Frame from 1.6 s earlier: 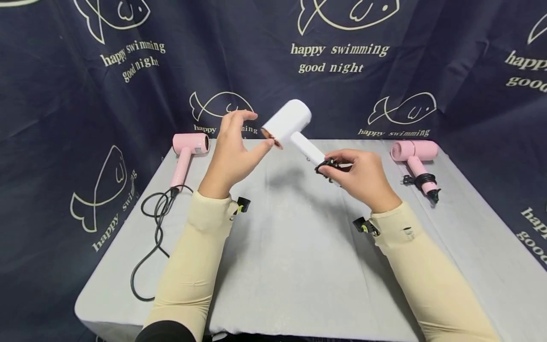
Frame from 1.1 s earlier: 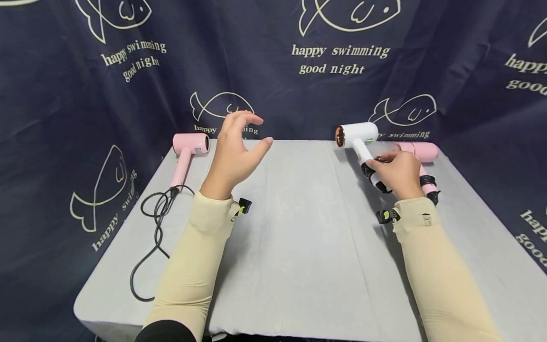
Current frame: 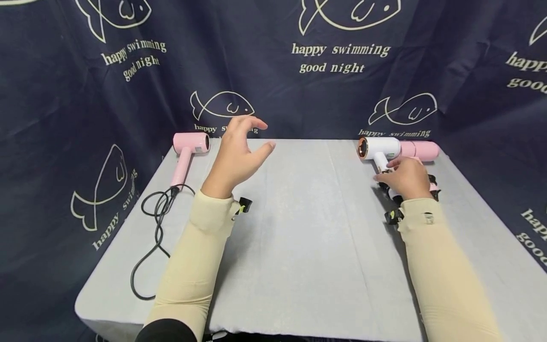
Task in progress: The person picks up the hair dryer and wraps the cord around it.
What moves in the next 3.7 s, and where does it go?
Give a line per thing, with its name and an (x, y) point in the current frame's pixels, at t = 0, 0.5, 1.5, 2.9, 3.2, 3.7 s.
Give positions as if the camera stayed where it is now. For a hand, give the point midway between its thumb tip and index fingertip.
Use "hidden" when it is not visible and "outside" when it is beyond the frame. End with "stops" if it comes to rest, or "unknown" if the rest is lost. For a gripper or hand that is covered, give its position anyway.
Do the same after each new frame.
white hair dryer: (379, 156) (397, 152) stops
pink hair dryer with black cord: (186, 153) (187, 153) (189, 153) (262, 78) (271, 86) (264, 132)
left hand: (272, 135) (225, 119) (192, 176) (292, 125) (287, 133) (255, 104)
right hand: (387, 174) (366, 182) (338, 201) (293, 143) (309, 141) (318, 162)

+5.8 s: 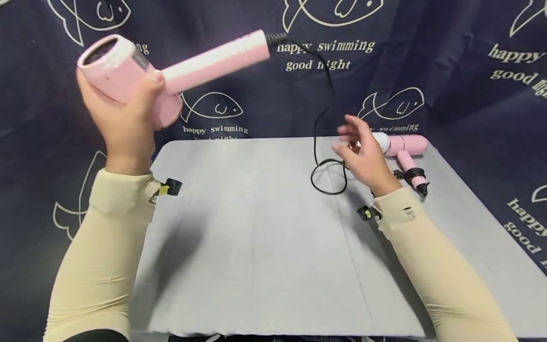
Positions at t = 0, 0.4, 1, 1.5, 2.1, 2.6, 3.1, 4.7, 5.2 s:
pink hair dryer with black cord: (167, 82) (200, 97) (224, 122) (236, 141) (237, 147) (237, 135) (223, 129) (241, 147) (239, 142)
left hand: (135, 60) (180, 78) (209, 101) (222, 118) (228, 123) (224, 111) (209, 108) (232, 127) (228, 124)
right hand: (342, 133) (303, 154) (296, 203) (317, 167) (331, 132) (314, 160) (296, 200) unknown

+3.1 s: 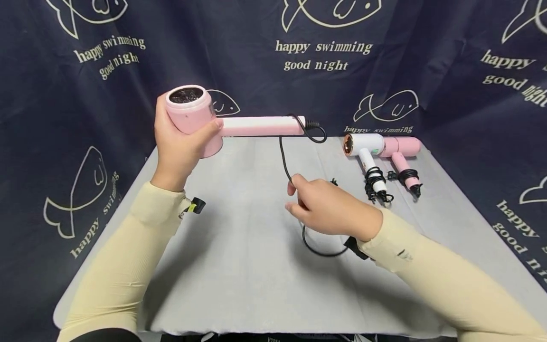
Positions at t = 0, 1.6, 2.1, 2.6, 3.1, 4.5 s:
pink hair dryer with black cord: (222, 126) (240, 145) (238, 140) (235, 146) (244, 160) (232, 154)
left hand: (209, 106) (231, 125) (227, 122) (223, 129) (232, 138) (223, 136)

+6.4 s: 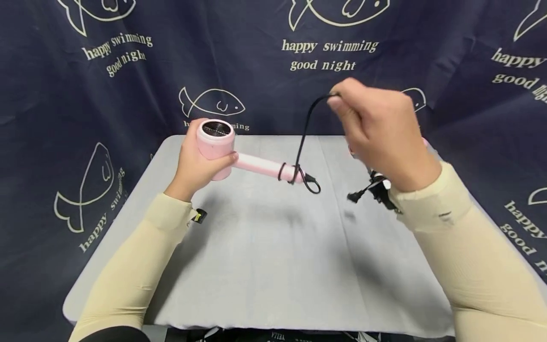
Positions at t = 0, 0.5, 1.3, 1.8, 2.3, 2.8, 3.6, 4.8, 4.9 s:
pink hair dryer with black cord: (238, 160) (241, 168) (238, 142) (254, 157) (242, 148) (214, 128) (241, 154) (212, 125) (218, 125)
left hand: (228, 138) (234, 143) (226, 121) (245, 134) (230, 126) (199, 111) (230, 131) (192, 108) (199, 110)
right hand: (338, 102) (334, 121) (306, 207) (325, 151) (316, 161) (299, 208) (325, 150) (304, 219) (311, 211)

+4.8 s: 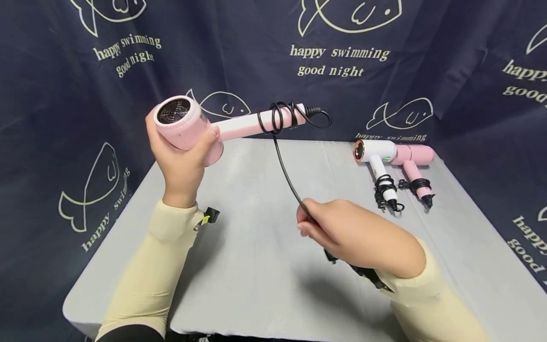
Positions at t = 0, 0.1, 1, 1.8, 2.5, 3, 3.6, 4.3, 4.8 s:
pink hair dryer with black cord: (218, 131) (225, 132) (259, 177) (246, 151) (260, 169) (255, 167) (254, 169) (310, 115) (340, 142)
left hand: (199, 114) (206, 116) (252, 152) (235, 130) (251, 147) (246, 145) (246, 145) (231, 134) (242, 143)
right hand: (307, 228) (315, 221) (336, 166) (305, 201) (302, 177) (298, 173) (290, 180) (328, 150) (348, 165)

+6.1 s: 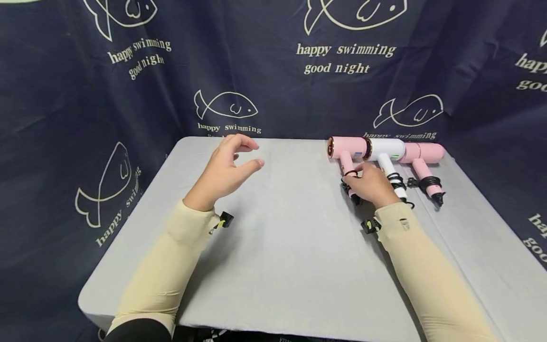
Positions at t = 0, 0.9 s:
left hand: (263, 154) (284, 158)

